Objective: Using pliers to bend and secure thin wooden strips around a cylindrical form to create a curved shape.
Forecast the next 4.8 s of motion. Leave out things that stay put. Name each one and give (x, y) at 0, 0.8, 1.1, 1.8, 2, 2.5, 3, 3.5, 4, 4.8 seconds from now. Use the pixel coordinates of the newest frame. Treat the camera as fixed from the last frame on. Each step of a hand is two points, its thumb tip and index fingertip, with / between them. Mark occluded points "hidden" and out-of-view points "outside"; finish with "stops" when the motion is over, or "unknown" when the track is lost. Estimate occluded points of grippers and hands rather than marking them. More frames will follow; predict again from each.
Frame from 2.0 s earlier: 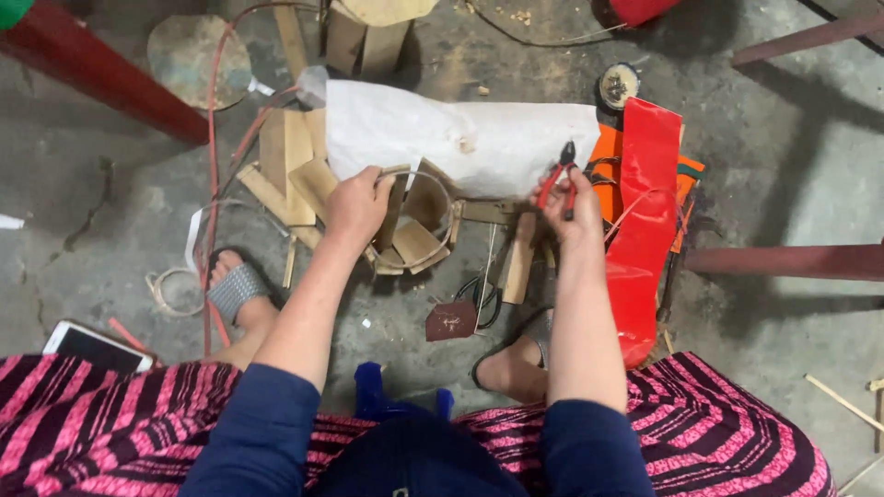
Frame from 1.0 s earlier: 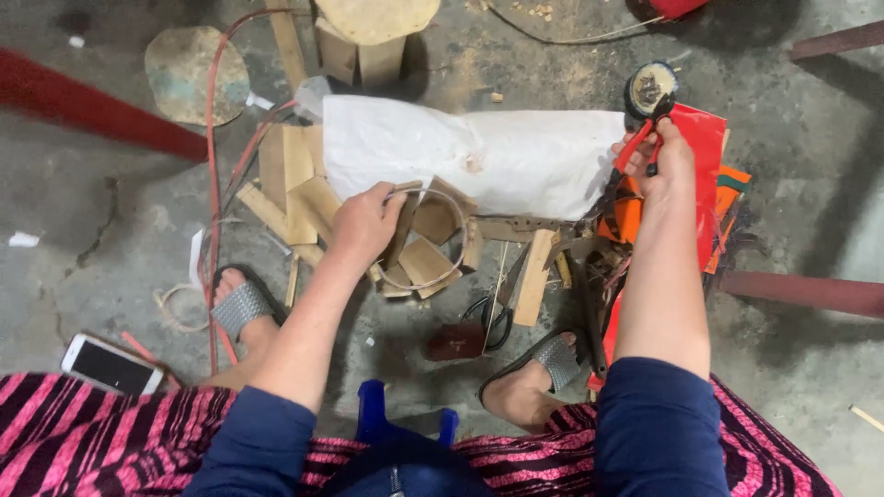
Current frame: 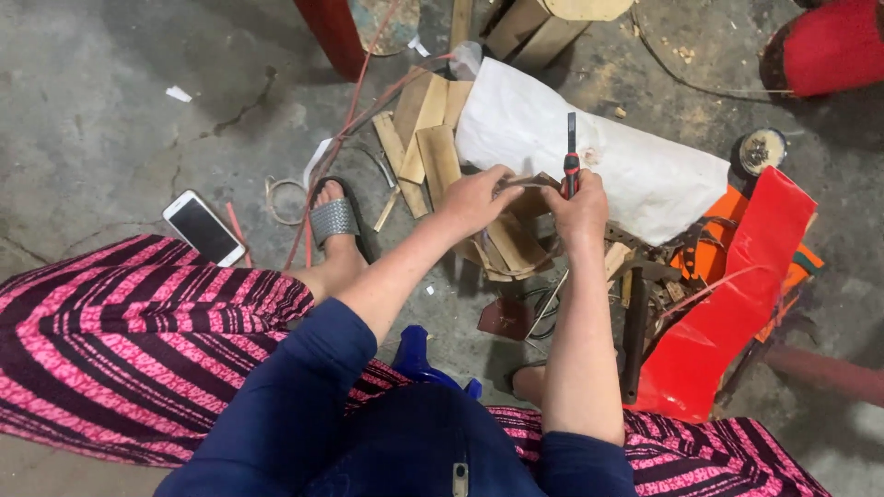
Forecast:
red-handled pliers: (570, 159) (556, 163) (571, 159) (636, 187) (660, 212) (630, 201) (628, 186) (627, 179) (611, 183) (636, 193)
thin bamboo hoop: (522, 226) (522, 234) (517, 241) (523, 245) (534, 249) (537, 230) (550, 224) (549, 217) (548, 221) (543, 231)
wooden slat: (530, 191) (531, 196) (523, 190) (564, 209) (579, 220) (582, 199) (588, 186) (587, 177) (572, 161) (564, 162)
left hand: (521, 191)/(515, 182) (415, 125)/(413, 102) (527, 194)/(534, 159) (543, 213)/(547, 201) (559, 225)/(560, 216) (567, 200)/(576, 189) (572, 184)/(581, 175) (581, 184)/(584, 180) (582, 189)/(577, 183) (567, 191)/(564, 195)
right hand: (547, 191)/(565, 194) (541, 192)/(558, 197) (544, 191)/(548, 183) (597, 203)/(609, 211) (601, 230)/(624, 240) (578, 216)/(607, 227) (588, 203)/(612, 193) (601, 200)/(620, 187) (594, 203)/(605, 202) (607, 210)/(616, 210)

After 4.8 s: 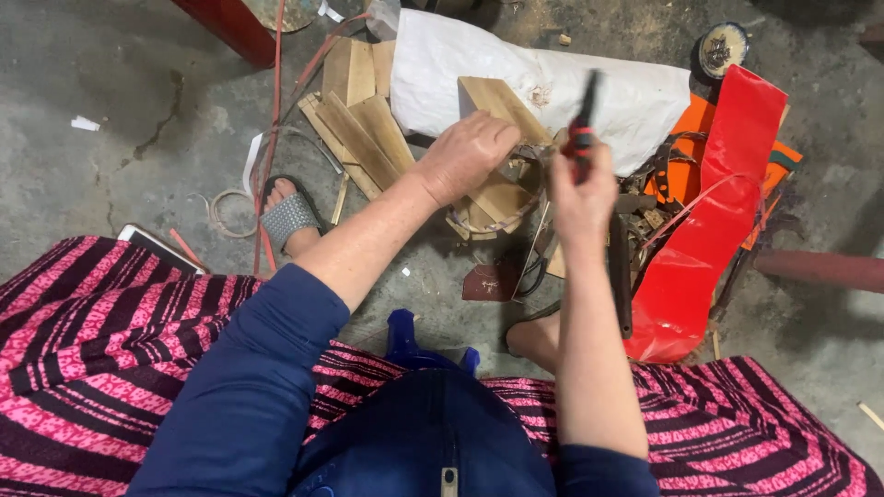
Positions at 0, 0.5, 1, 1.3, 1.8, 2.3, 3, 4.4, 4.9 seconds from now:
red-handled pliers: (581, 128) (524, 201) (522, 188) (522, 187) (520, 186) (534, 180) (536, 182) (534, 184) (521, 195)
thin bamboo hoop: (497, 189) (512, 182) (509, 177) stops
left hand: (513, 141)/(511, 146) (526, 134)/(520, 134) (520, 133)/(514, 128) (519, 132)/(514, 127) (518, 134)/(514, 126) (525, 130)/(516, 130) (528, 131)/(517, 130) (525, 131)/(518, 134) (526, 124)/(518, 125)
right hand: (555, 154)/(565, 152) (528, 214)/(518, 216) (522, 200)/(512, 201) (519, 198)/(512, 202) (516, 196)/(509, 200) (522, 203)/(537, 205) (523, 209)/(542, 208) (522, 209)/(540, 210) (531, 198)/(516, 211)

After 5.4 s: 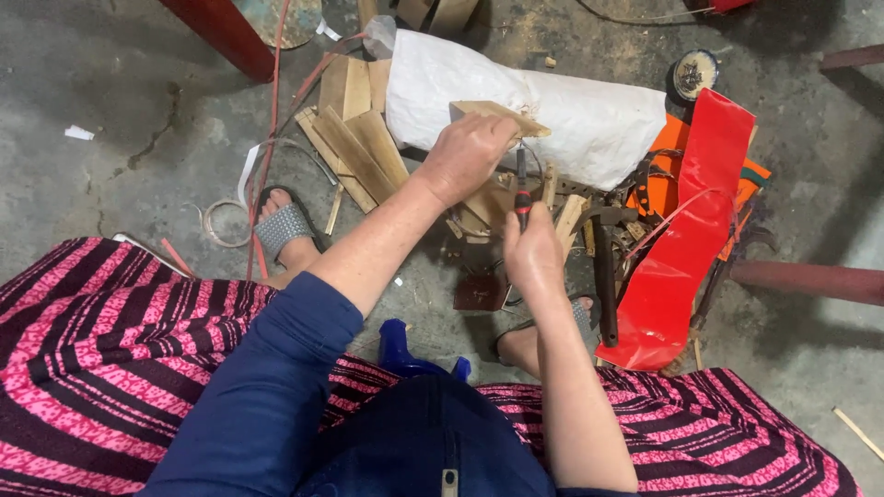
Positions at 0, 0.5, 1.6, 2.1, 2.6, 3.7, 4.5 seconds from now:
wooden slat: (499, 119) (498, 118) (498, 116) (498, 120) (453, 99) (348, 127) (350, 134)
wooden slat: (550, 185) (556, 183) (551, 176) (542, 175) (554, 170) (555, 171) (548, 166)
left hand: (517, 142)/(510, 140) (516, 139)/(507, 135) (517, 139)/(528, 126) (516, 134)/(512, 124) (426, 118)/(426, 109) (349, 161)/(349, 162) (516, 153)/(506, 151)
right hand: (507, 219)/(521, 226) (502, 214)/(508, 220) (507, 209)/(500, 218) (505, 205)/(494, 213) (520, 205)/(512, 206) (524, 207)/(518, 208) (510, 208)/(500, 216)

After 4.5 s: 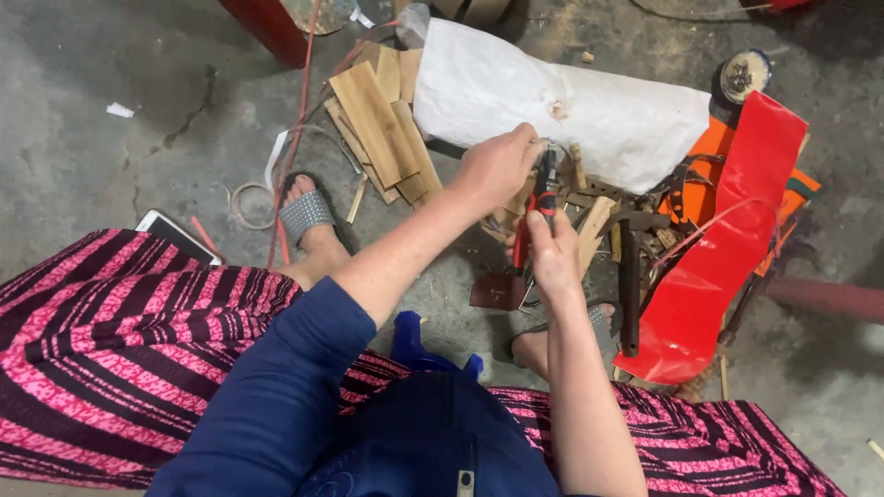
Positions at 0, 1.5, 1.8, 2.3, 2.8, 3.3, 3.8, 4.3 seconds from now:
red-handled pliers: (540, 200) (537, 196) (556, 192) (547, 197) (533, 215) (525, 206) (533, 205) (534, 214)
thin bamboo hoop: (529, 186) (536, 182) (558, 180) (545, 187) (532, 166) (515, 163) (537, 183) (539, 180)
wooden slat: (577, 167) (586, 159) (613, 165) (597, 164) (584, 147) (568, 134) (581, 153) (560, 102)
left hand: (543, 152)/(533, 149) (533, 134)/(536, 157) (538, 133)/(538, 157) (538, 141)/(532, 157) (516, 135)/(519, 149) (511, 122)/(507, 137) (533, 151)/(528, 162) (525, 127)/(546, 146)
right hand: (534, 209)/(523, 216) (538, 211)/(526, 207) (543, 215)/(559, 222) (531, 217)/(528, 225) (540, 219)/(527, 219) (525, 211)/(514, 206) (536, 209)/(527, 208) (523, 236)/(525, 244)

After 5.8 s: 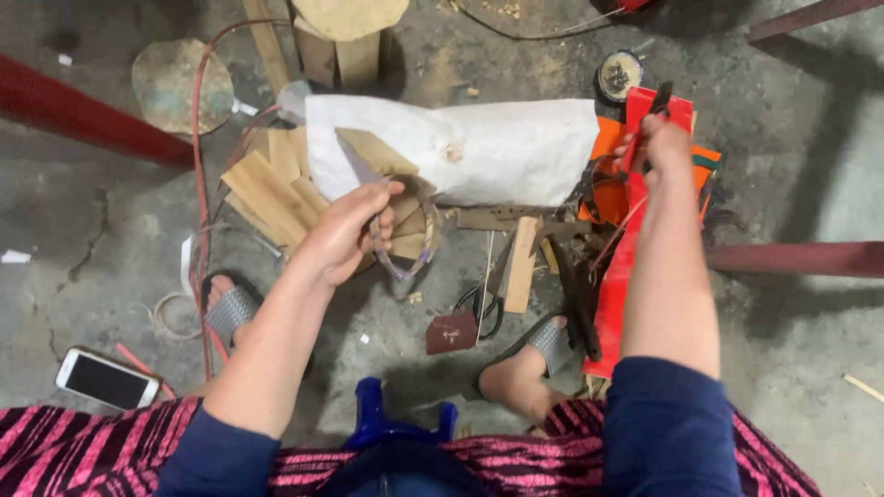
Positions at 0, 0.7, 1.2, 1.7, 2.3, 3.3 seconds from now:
red-handled pliers: (651, 124) (658, 98) (504, 154) (510, 143) (524, 166) (489, 167)
thin bamboo hoop: (405, 232) (412, 219) (435, 221) (430, 226) (445, 243) (440, 249)
wooden slat: (378, 162) (390, 149) (423, 132) (453, 118) (483, 149) (449, 186)
left hand: (385, 192)/(401, 189) (399, 184)/(412, 177) (416, 179)/(438, 160) (418, 195)/(443, 199) (449, 198)/(467, 220) (435, 204)/(438, 179)
right hand: (649, 123)/(634, 129) (653, 94)/(639, 102) (484, 176)/(493, 168) (470, 183)/(496, 174) (472, 198)/(505, 191) (465, 210)/(474, 185)

